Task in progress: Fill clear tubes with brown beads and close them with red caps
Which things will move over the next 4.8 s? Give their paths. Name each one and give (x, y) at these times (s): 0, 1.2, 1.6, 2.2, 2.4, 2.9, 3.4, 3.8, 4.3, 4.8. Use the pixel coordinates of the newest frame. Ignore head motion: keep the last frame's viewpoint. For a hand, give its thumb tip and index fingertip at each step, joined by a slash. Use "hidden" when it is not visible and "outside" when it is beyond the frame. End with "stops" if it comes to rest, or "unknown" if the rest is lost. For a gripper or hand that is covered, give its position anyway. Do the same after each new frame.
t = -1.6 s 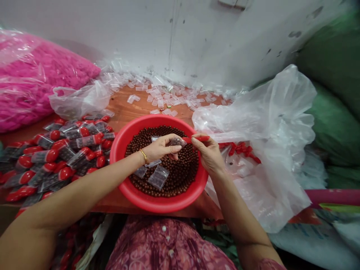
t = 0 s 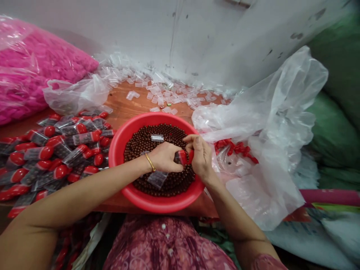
clear plastic tube: hidden (140, 156) (140, 156) (137, 154) (136, 154) (150, 149) (165, 147) (173, 145) (168, 140) (172, 144)
red cap: hidden hidden hidden hidden hidden hidden hidden (216, 159) (225, 162) (207, 145)
right hand: (196, 139)/(181, 140) (228, 154)/(225, 152) (232, 163)/(228, 162) (189, 144)/(185, 135) (228, 156)/(222, 153) (216, 152)/(213, 153) (214, 157)/(214, 154) (214, 161)/(212, 156) (224, 164)/(222, 161) (214, 147)/(204, 148)

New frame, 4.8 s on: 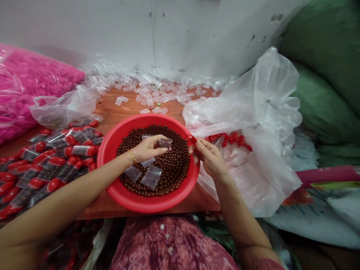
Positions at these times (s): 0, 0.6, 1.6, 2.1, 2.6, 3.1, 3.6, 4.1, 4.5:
clear plastic tube: (164, 143) (169, 146) (172, 165) hidden hidden hidden hidden hidden hidden
red cap: (192, 140) (171, 139) (173, 163) hidden hidden hidden hidden hidden hidden
clear plastic tube: (147, 137) (147, 137) (147, 137) (147, 137) (147, 137) (157, 148) (166, 160) (168, 144) (165, 143)
red cap: hidden hidden hidden (218, 164) (217, 168) (242, 163) (244, 162) (223, 149) (182, 136)
left hand: (171, 151)/(170, 144) (172, 155)/(170, 149) (167, 169)/(167, 164) unknown
right hand: (196, 141)/(190, 144) (176, 146)/(168, 135) (169, 133)/(157, 125) (219, 148)/(210, 147) (219, 166)/(215, 165) (237, 167)/(236, 165) (236, 166)/(235, 164) (227, 150)/(213, 151) (184, 140)/(181, 148)

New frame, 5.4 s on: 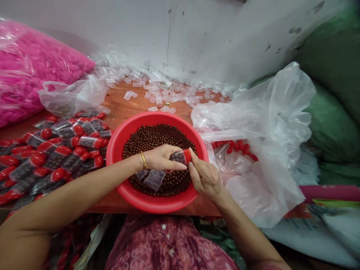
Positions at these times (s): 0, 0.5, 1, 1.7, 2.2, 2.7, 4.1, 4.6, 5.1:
clear plastic tube: (178, 157) (176, 155) (176, 162) (116, 140) hidden hidden hidden hidden hidden
red cap: (187, 156) (181, 154) (183, 161) (123, 134) hidden hidden hidden hidden hidden
clear plastic tube: (159, 159) (159, 159) (159, 159) (159, 159) (159, 159) (159, 159) hidden (177, 153) (179, 147)
left hand: (188, 170)/(182, 164) (178, 165)/(176, 162) (178, 170)/(176, 167) (139, 143)/(136, 141) unknown
right hand: (190, 165)/(189, 146) (184, 163)/(182, 144) (189, 137)/(175, 132) (218, 136)/(213, 132) (218, 150)/(216, 146) (227, 166)/(228, 161) (223, 171)/(223, 166) (223, 170)/(223, 165) (237, 172)/(236, 170)

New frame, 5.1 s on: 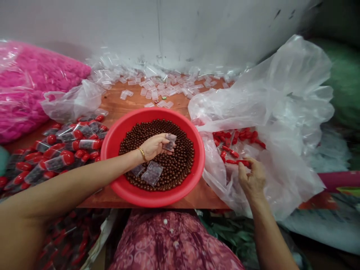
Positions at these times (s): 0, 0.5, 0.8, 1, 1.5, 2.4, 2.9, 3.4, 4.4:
clear plastic tube: (169, 142) (168, 137) (167, 130) (165, 128) (170, 131) (167, 127) (167, 127) (164, 122) (170, 133)
red cap: (245, 163) (248, 145) (177, 155) (169, 161) (173, 121) hidden hidden (180, 154) (179, 129)
left hand: (173, 144)/(175, 139) (172, 145)/(171, 140) (171, 138)/(168, 134) (168, 135)/(165, 131) (171, 139)/(169, 134) (171, 134)/(167, 130) (172, 134)/(167, 130) (170, 127)/(163, 124) (174, 139)/(170, 136)
right hand: (239, 164)/(239, 161) (240, 147)/(241, 146) (177, 158)/(177, 158) (173, 161)/(172, 164) (164, 126)/(173, 131) unknown

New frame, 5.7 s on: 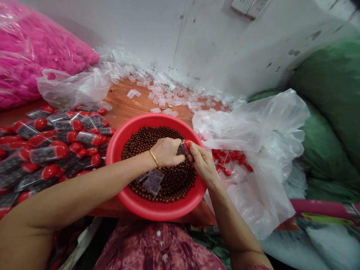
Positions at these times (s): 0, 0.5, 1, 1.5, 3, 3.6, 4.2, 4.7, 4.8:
clear plastic tube: (156, 176) (156, 176) (156, 176) (156, 176) (156, 176) (154, 165) (153, 164) (160, 161) (161, 160)
left hand: (181, 155)/(178, 150) (182, 160)/(178, 159) (184, 158)/(183, 158) (189, 158)/(186, 153) (85, 134)/(79, 120) (152, 167)/(151, 165) (151, 159)/(155, 161) (156, 157)/(153, 160) (163, 162)/(160, 166)
right hand: (190, 144)/(187, 156) (188, 154)/(179, 146) (194, 145)/(180, 144) (188, 139)/(186, 147) (221, 177)/(214, 171) (220, 180)/(218, 177) stops

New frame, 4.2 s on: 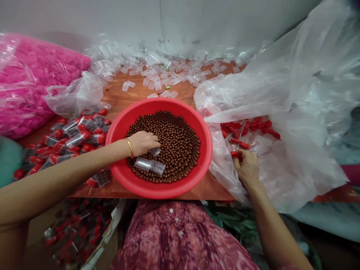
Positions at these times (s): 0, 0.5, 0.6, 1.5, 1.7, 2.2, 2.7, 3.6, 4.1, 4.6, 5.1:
clear plastic tube: (155, 151) (158, 147) (159, 146) (168, 135) (164, 133) (172, 140) (168, 138) (171, 149) (133, 134) hidden hidden
red cap: (236, 154) (236, 154) (235, 154) (262, 147) (234, 141) (184, 128) (174, 131) (176, 147) (139, 128) hidden hidden
left hand: (151, 146)/(157, 148) (156, 144)/(154, 147) (164, 147)/(162, 151) (176, 140)/(172, 139) (174, 138)/(169, 137) (179, 151)/(177, 143) (174, 146)/(172, 141) (171, 157)/(171, 152) (149, 139)/(147, 137) unknown
right hand: (234, 156)/(233, 154) (234, 155)/(233, 153) (234, 155)/(233, 153) (246, 149)/(250, 149) (224, 145)/(223, 141) (186, 133)/(178, 127) (178, 137)/(169, 124) (171, 116)/(156, 114) (216, 113)/(200, 112) (241, 148)/(236, 147) (238, 152)/(239, 153)

